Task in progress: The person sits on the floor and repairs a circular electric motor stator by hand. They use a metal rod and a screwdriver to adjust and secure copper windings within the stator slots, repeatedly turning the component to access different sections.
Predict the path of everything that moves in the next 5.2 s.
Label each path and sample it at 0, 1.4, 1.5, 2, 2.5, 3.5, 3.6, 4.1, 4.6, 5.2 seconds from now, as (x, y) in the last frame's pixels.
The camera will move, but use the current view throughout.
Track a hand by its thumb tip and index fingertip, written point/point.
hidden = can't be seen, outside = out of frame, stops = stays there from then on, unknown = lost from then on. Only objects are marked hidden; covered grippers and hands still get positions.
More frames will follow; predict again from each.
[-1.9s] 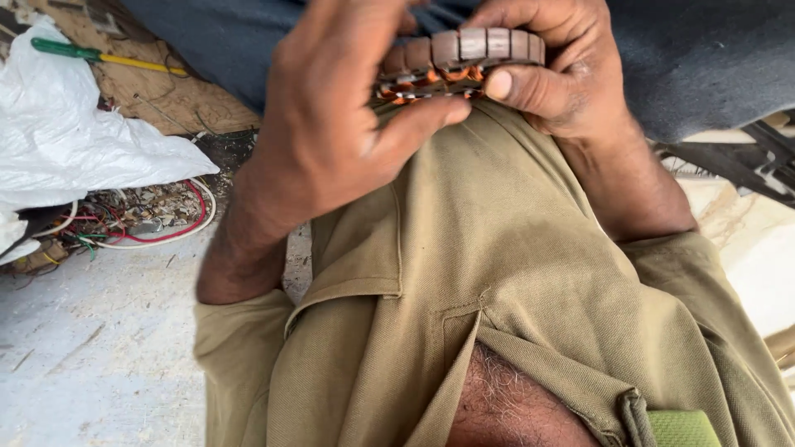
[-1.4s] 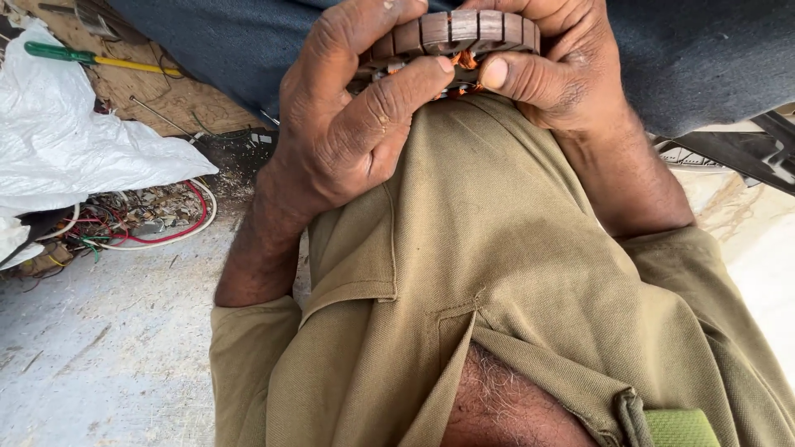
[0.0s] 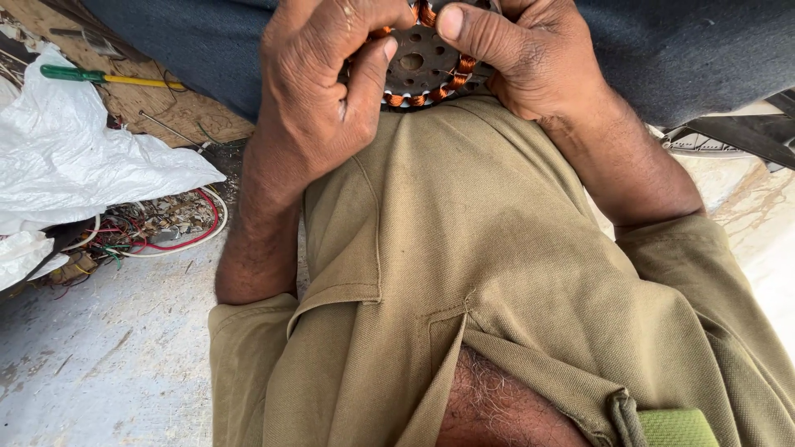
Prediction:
round motor stator with copper windings: (416, 52) (454, 60) (456, 67) (457, 88) (425, 55) (427, 61) (426, 60) (422, 56) (421, 57) (422, 50)
left hand: (391, 37)/(398, 21) (415, 66)/(425, 48) (419, 73)/(429, 49) (475, 137)/outside (466, 118)/outside (443, 140)/outside (442, 140)/outside (440, 134)/outside (442, 136)/outside (441, 132)/outside
right hand: (455, 24)/(451, 28) (453, 68)/outside (454, 82)/outside (466, 40)/(440, 1) (428, 16)/outside (443, 3)/outside outside (460, 0)/outside (440, 0)/outside outside

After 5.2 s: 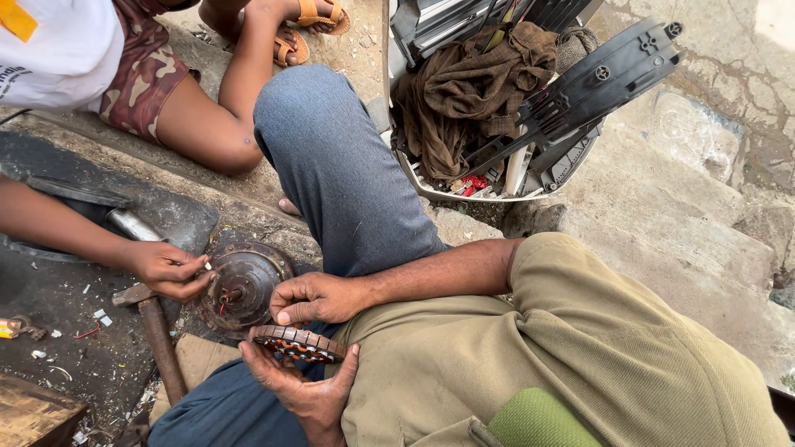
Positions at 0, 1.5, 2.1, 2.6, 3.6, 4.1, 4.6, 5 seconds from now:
round motor stator with copper windings: (298, 344) (306, 341) (278, 322) (270, 340) (276, 352) (297, 344) (292, 332) (292, 334)
left hand: (353, 348)/(242, 350) (358, 341)/(250, 343) (297, 342)/(223, 350) (268, 346)/(247, 351) (269, 386)/(247, 388) (286, 367)/(268, 372) (276, 361)/(256, 362) (271, 383)/(249, 382)
right hand: (281, 319)/(282, 323) (308, 299)/(272, 315) (321, 266)/(268, 280) (307, 288)/(245, 314) (302, 300)/(244, 315) (310, 268)/(262, 292) (302, 263)/(258, 300) (265, 285)/(243, 363)

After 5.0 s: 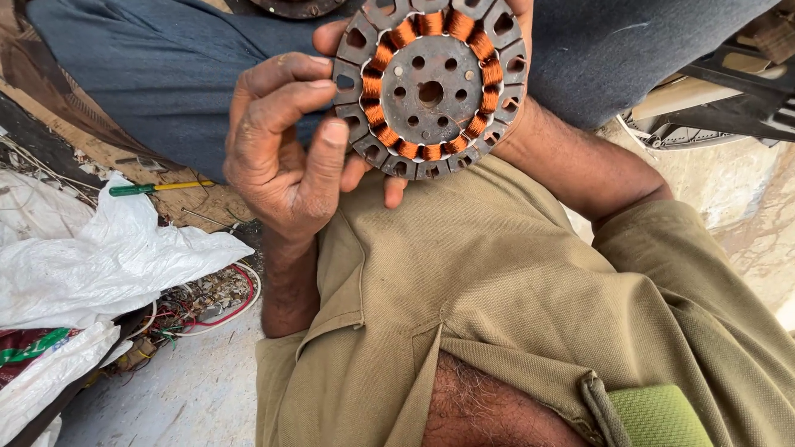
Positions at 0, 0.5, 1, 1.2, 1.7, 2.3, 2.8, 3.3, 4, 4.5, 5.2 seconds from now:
round motor stator with copper windings: (430, 89) (410, 72) (417, 64) (414, 65) (408, 72) (430, 80) (415, 110) (401, 128) (388, 125) (222, 166) (312, 70)
left hand: (336, 119)/(320, 90) (400, 101)/(388, 77) (434, 83)/(435, 52) (431, 89)/(431, 52) (426, 80)/(426, 55) (430, 97)/(448, 75) (425, 128)/(459, 99) (411, 131)/(420, 103) (435, 179)/(372, 54) (283, 180)/(147, 112) (236, 50)/(285, 11)
right hand: outside/(334, 55) (490, 1)/(417, 34) (472, 9)/(424, 74) (465, 13)/(408, 70) (465, 9)/(411, 71) (463, 6)/(382, 30) (431, 41)/(378, 74) (409, 53)/(362, 94) (409, 67)/(354, 94) (377, 115)/(324, 92) (339, 130)/(331, 49)

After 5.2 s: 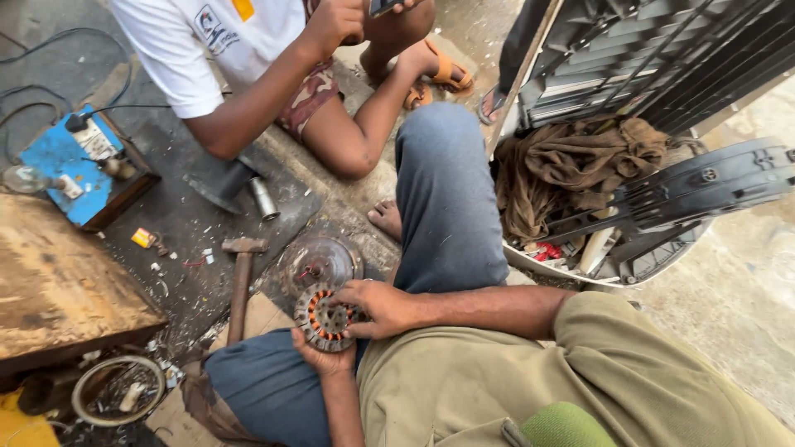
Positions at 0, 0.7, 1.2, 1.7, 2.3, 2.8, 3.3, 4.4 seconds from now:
left hand: (291, 331)/(312, 297) (310, 340)/(327, 296) (315, 340)/(330, 297) (312, 338)/(328, 294) (314, 336)/(329, 293) (314, 333)/(334, 295) (306, 333)/(326, 293) (314, 331)/(330, 287)
right hand: (344, 338)/(324, 301) (348, 305)/(338, 293) (350, 298)/(342, 283) (345, 292)/(345, 281) (347, 298)/(341, 282) (346, 295)/(342, 284) (344, 293)/(344, 282) (349, 290)/(343, 276)

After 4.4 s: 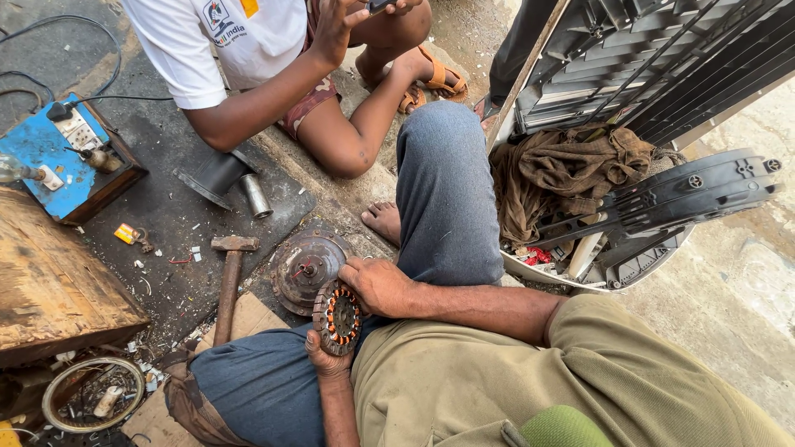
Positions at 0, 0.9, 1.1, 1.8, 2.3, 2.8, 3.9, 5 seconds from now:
round motor stator with copper windings: (337, 317) (321, 319) (323, 314) (374, 258) (368, 271) (346, 268) (357, 276) (342, 285)
left hand: (311, 332)/(328, 288) (294, 340)/(308, 293) (319, 337)/(301, 282) (384, 316)/(303, 283) (401, 313)/(328, 302) (390, 305)/(321, 290) (335, 288)/(293, 287) (336, 291)/(305, 290)
right hand: (348, 291)/(343, 277) (339, 284)/(341, 273) (336, 290)/(325, 271) (393, 255)/(342, 246) (394, 227)/(336, 233) (371, 220)/(307, 245) (394, 240)/(359, 271) (385, 237)/(325, 273)

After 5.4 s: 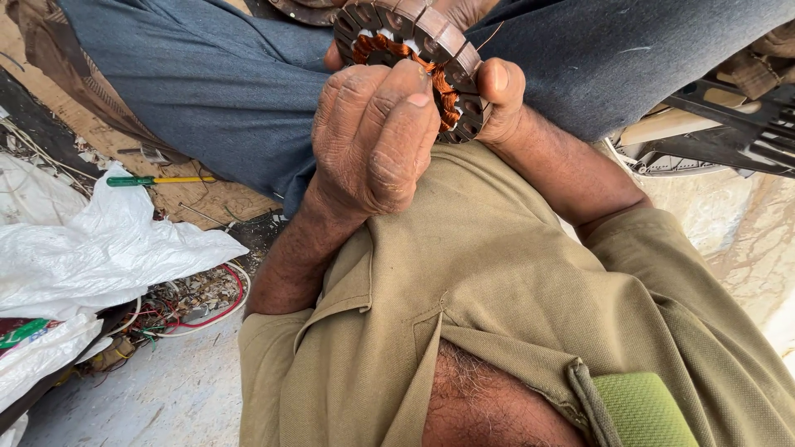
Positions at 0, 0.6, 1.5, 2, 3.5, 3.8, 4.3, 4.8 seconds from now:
round motor stator with copper windings: (412, 68) (425, 91) (423, 86) (434, 78) (447, 63) (430, 71) (401, 89) (396, 127)
left hand: (428, 94)/(416, 102) (388, 108)/(362, 82) (444, 186)/(410, 97) (440, 143)/(423, 119) (418, 136)/(463, 105) (413, 159)/(346, 49) (446, 155)/(345, 26) (433, 231)/(364, 54)
right hand: (547, 38)/(427, 34) (540, 41)/(417, 32) (428, 133)/(479, 29) (453, 122)/(454, 33) (506, 24)/(393, 40) (529, 11)/(374, 12) (489, 79)/(390, 29) (424, 150)/(421, 101)

